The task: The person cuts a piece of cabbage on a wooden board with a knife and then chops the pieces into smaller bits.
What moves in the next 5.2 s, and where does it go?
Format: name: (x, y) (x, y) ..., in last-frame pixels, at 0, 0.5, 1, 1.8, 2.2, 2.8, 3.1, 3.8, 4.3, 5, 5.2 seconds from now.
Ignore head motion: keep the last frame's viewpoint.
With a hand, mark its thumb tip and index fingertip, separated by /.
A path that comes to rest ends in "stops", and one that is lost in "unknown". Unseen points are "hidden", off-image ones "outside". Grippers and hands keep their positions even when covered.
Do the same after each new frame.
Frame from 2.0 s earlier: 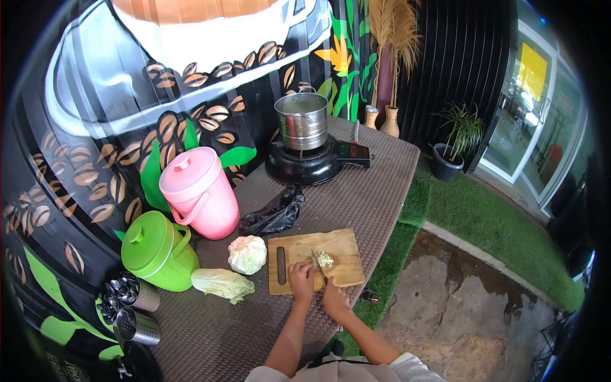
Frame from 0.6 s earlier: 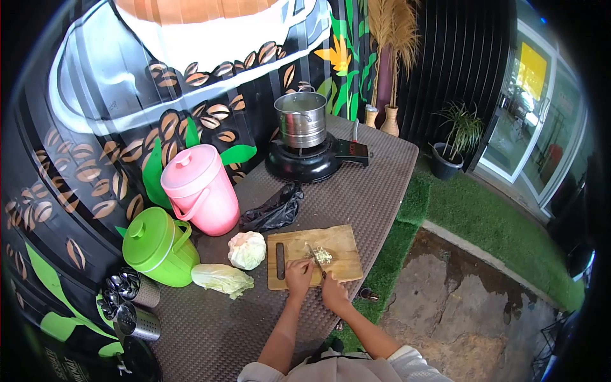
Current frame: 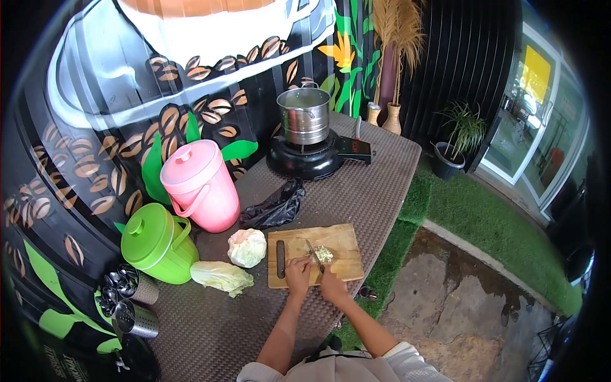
kitchen knife with black handle: (316, 257) (317, 259) (335, 257) (328, 258) (328, 252) (324, 256) (321, 252) (321, 261) stops
left hand: (309, 264)/(309, 260) (311, 261)/(308, 258) (308, 260)/(302, 242) (315, 262)/(315, 255) (311, 259)/(310, 251) (311, 255)/(312, 250) (316, 261)/(316, 253) (314, 262)/(315, 258) (316, 263)/(317, 258) (314, 262)/(312, 246) (316, 262)/(312, 247)
right hand: (324, 281)/(329, 274) (324, 280)/(330, 275) (343, 275)/(347, 272) (335, 273)/(342, 271) (331, 271)/(338, 270) (323, 278)/(330, 273) (322, 274)/(329, 268) (322, 285)/(330, 279) (321, 282)/(328, 278) stops

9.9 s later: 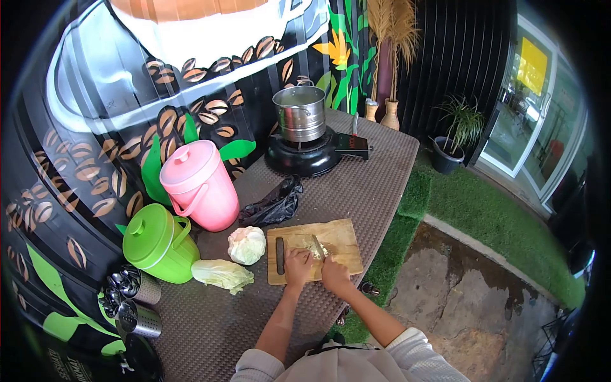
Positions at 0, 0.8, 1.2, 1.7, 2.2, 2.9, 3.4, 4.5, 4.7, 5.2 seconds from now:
kitchen knife with black handle: (321, 249) (315, 254) (314, 253) (316, 255) (321, 252) (323, 250) (327, 260) (316, 260) (323, 261) (333, 265)
left hand: (311, 254)/(309, 252) (311, 253)/(309, 251) (311, 253)/(309, 252) (311, 254)/(309, 251) (310, 254)/(309, 251) (310, 254)/(310, 252) (308, 256)/(308, 248) (302, 257)/(302, 253) (302, 258)/(302, 254) (335, 282)/(335, 267)
right hand: (326, 270)/(331, 262) (323, 276)/(327, 272) (321, 272)/(325, 266) (324, 274)/(327, 270) (331, 269)/(335, 263) (330, 267)/(336, 264) (332, 273)/(338, 271) (324, 274)/(331, 271) (328, 272)/(334, 272) (342, 270)/(338, 281)

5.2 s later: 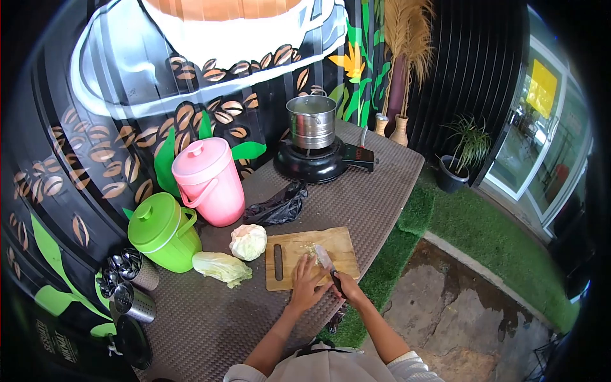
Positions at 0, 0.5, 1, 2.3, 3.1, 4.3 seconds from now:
left hand: (330, 283)/(331, 268) (332, 274)/(332, 259) (316, 258)/(313, 248) (324, 274)/(322, 263) (332, 280)/(332, 265) (337, 276)/(334, 272)
right hand: (338, 272)/(333, 283) (342, 275)/(335, 285) (342, 275)/(341, 284) (345, 284)/(351, 279) stops

